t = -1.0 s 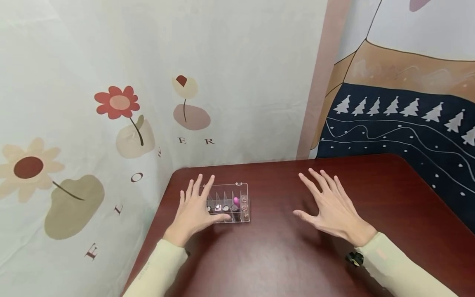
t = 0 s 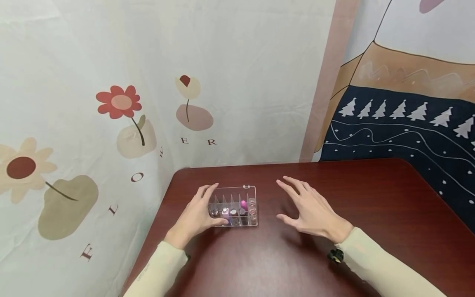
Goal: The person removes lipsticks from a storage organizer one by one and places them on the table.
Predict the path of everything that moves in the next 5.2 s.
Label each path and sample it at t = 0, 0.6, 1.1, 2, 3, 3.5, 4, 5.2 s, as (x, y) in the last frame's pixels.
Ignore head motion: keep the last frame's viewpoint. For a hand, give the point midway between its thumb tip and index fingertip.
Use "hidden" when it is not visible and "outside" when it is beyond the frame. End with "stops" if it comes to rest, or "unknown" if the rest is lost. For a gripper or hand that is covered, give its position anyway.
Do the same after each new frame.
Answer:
clear plastic lipstick organizer: (232, 207) (241, 208) (252, 210) (271, 209) (283, 207) stops
bright pink lipstick: (243, 205) (253, 206) (262, 206) (283, 205) (294, 204) stops
clear rose-gold lipstick: (252, 205) (262, 206) (272, 207) (293, 206) (304, 205) hidden hidden hidden
clear rose-gold lipstick: (252, 214) (262, 215) (273, 215) (293, 215) (301, 215) (305, 216) stops
black lipstick: (243, 214) (253, 216) (262, 217) (283, 217) (295, 216) stops
left hand: (216, 203) (225, 205) (234, 205) (252, 205) (264, 203) stops
right hand: (271, 199) (257, 202) (259, 204) (281, 203) (292, 202) (290, 199) (288, 203) (288, 204)

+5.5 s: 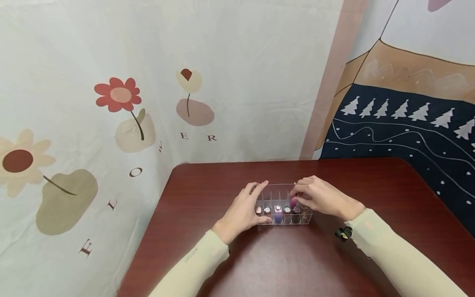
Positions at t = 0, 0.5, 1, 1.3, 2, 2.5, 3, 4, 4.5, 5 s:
bright pink lipstick: (294, 201) (293, 199) (298, 191) (307, 183) (317, 190) (316, 195) stops
right hand: (288, 199) (287, 196) (294, 186) (304, 179) (313, 186) (310, 190) (302, 191) (300, 201) stops

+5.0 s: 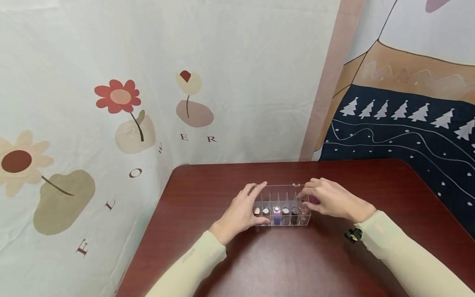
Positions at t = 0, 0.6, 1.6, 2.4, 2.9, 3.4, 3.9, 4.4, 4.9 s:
clear rose-gold lipstick: (304, 202) (304, 201) (305, 190) (327, 185) (327, 192) stops
right hand: (296, 203) (297, 199) (303, 187) (323, 183) (322, 188) (321, 191) (321, 192) (317, 189) (303, 201)

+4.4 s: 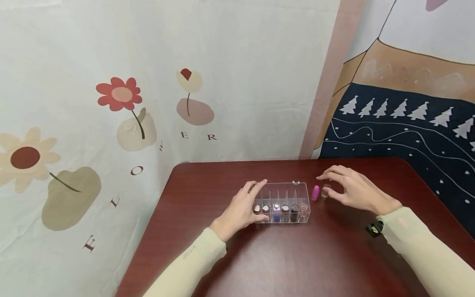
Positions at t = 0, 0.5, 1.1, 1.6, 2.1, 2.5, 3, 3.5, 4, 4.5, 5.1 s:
clear rose-gold lipstick: (304, 211) (304, 211) (304, 211) (304, 211) (304, 211) (303, 209) (303, 207) (305, 199) (323, 179) (338, 179) (336, 191)
right hand: (316, 187) (302, 198) (295, 207) (294, 209) (295, 208) (297, 208) (297, 204) (300, 194) (319, 176) (334, 177) (330, 188)

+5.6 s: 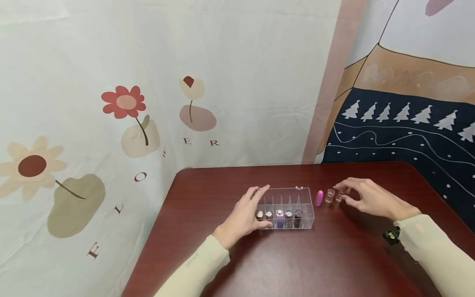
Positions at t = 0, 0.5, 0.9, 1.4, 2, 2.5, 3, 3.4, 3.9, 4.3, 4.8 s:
black lipstick: (298, 218) (298, 218) (298, 218) (298, 218) (298, 218) (299, 218) (298, 216) (298, 215) (299, 213) (302, 209) (306, 202)
right hand: (334, 195) (330, 191) (314, 193) (297, 209) (290, 214) (292, 216) (292, 215) (294, 213) (296, 209) (299, 204) (301, 196)

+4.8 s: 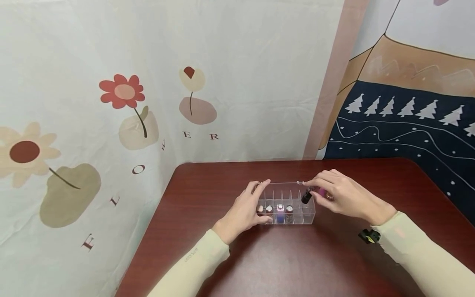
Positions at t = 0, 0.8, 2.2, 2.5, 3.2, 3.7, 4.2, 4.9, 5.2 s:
black lipstick: (307, 196) (323, 185) (354, 175) (357, 177) (355, 190) (352, 194) (352, 194) (352, 194) hidden
right hand: (303, 191) (322, 180) (355, 171) (357, 173) (352, 186) (348, 190) (345, 186) (328, 186) (321, 188)

